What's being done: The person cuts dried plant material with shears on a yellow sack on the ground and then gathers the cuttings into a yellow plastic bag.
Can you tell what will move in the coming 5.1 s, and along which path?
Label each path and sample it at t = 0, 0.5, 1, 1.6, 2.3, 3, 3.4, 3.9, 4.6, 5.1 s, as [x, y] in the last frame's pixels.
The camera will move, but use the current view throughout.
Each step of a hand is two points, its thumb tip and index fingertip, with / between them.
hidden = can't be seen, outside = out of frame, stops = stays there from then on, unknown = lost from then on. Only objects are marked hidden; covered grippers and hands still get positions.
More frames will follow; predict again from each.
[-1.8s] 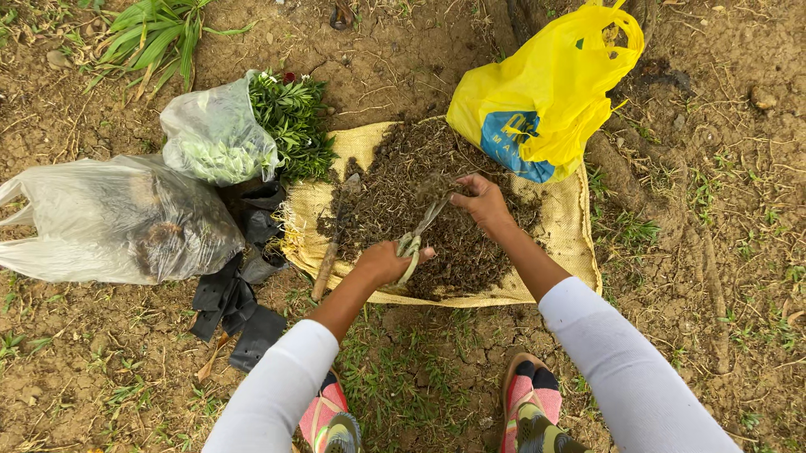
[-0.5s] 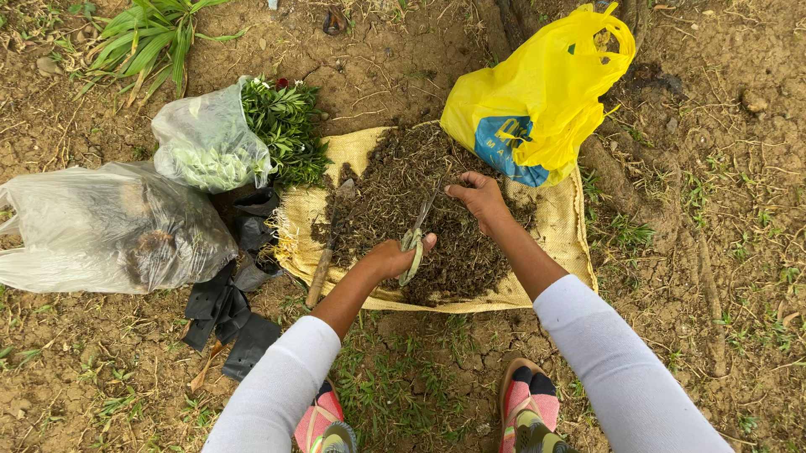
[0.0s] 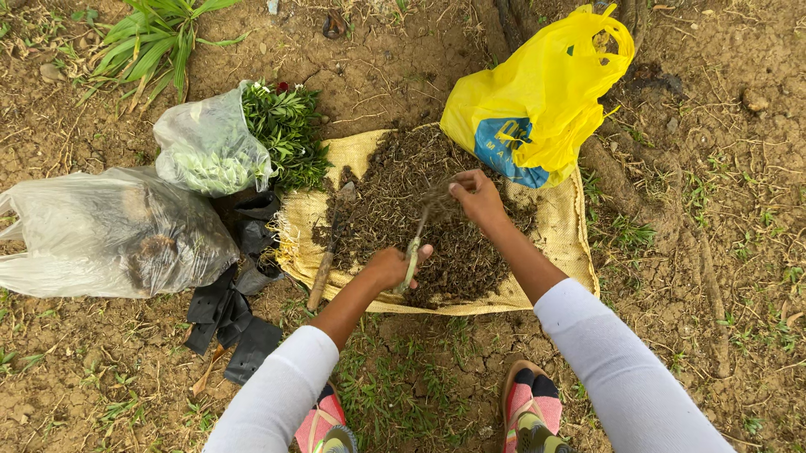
metal shears with pale green handles: [416, 240] [384, 242] [386, 239] [418, 236] [424, 232] [426, 223] [425, 222] [426, 225] [429, 224] [419, 223]
left hand: [429, 246]/[413, 278] [396, 266]/[390, 273] [397, 243]/[376, 276] [431, 249]/[412, 270] [436, 246]/[408, 272] [437, 235]/[408, 264] [440, 235]/[409, 257] [441, 235]/[410, 265] [442, 236]/[416, 267] [435, 232]/[406, 266]

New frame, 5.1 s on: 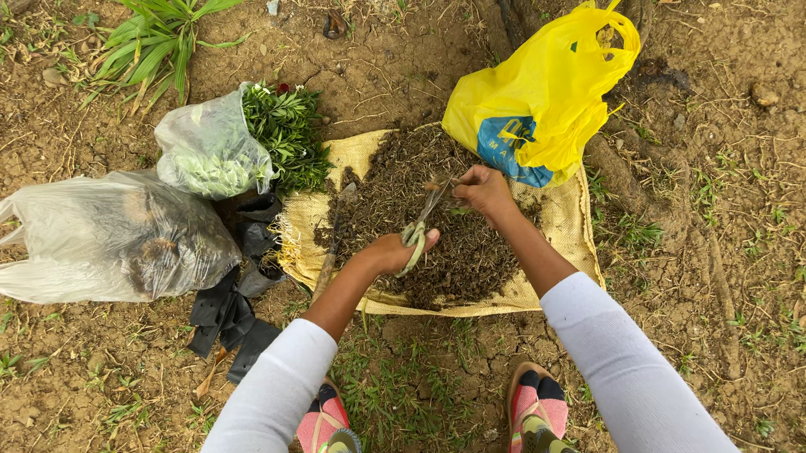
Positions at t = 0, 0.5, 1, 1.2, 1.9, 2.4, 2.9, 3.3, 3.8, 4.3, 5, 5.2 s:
metal shears with pale green handles: [419, 225] [382, 240] [430, 237] [431, 235] [432, 235] [429, 234] [430, 232] [432, 231] [428, 225] [392, 256] [425, 237] [422, 235]
clump of dried plant material: [446, 187] [456, 186] [461, 194] [464, 189] [461, 193] [453, 197] [457, 197] [448, 195] [438, 194] [428, 192] [455, 195] [456, 193]
left hand: [435, 235]/[407, 269] [399, 250]/[366, 281] [442, 249]/[414, 279] [443, 252]/[421, 273] [443, 247]/[427, 269] [446, 250]/[427, 272] [441, 252]/[416, 273] [431, 233]/[451, 273] [451, 241]/[470, 262] [407, 255]/[391, 292] [445, 249]/[412, 275] [439, 243]/[413, 273]
right hand: [454, 190]/[461, 186] [447, 204]/[438, 196] [471, 198]/[471, 192] [472, 197]/[476, 193] [471, 190]/[474, 184] [459, 195]/[464, 192] [463, 193]/[469, 189] [469, 176]/[470, 176] [431, 183]/[415, 185] [435, 198]/[433, 190] [456, 210]/[457, 194] [459, 202]/[459, 189]

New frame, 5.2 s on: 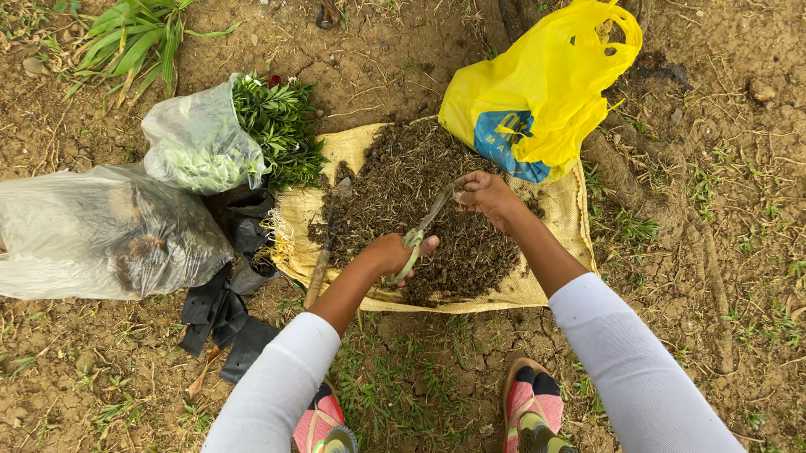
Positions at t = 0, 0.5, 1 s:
metal shears with pale green handles: [418, 232] [407, 238] [355, 233]
left hand: [436, 240]/[409, 270] [424, 247]/[398, 270] [372, 247]/[343, 279]
right hand: [456, 198]/[456, 184] [462, 201]/[461, 189] [427, 260]/[402, 234]

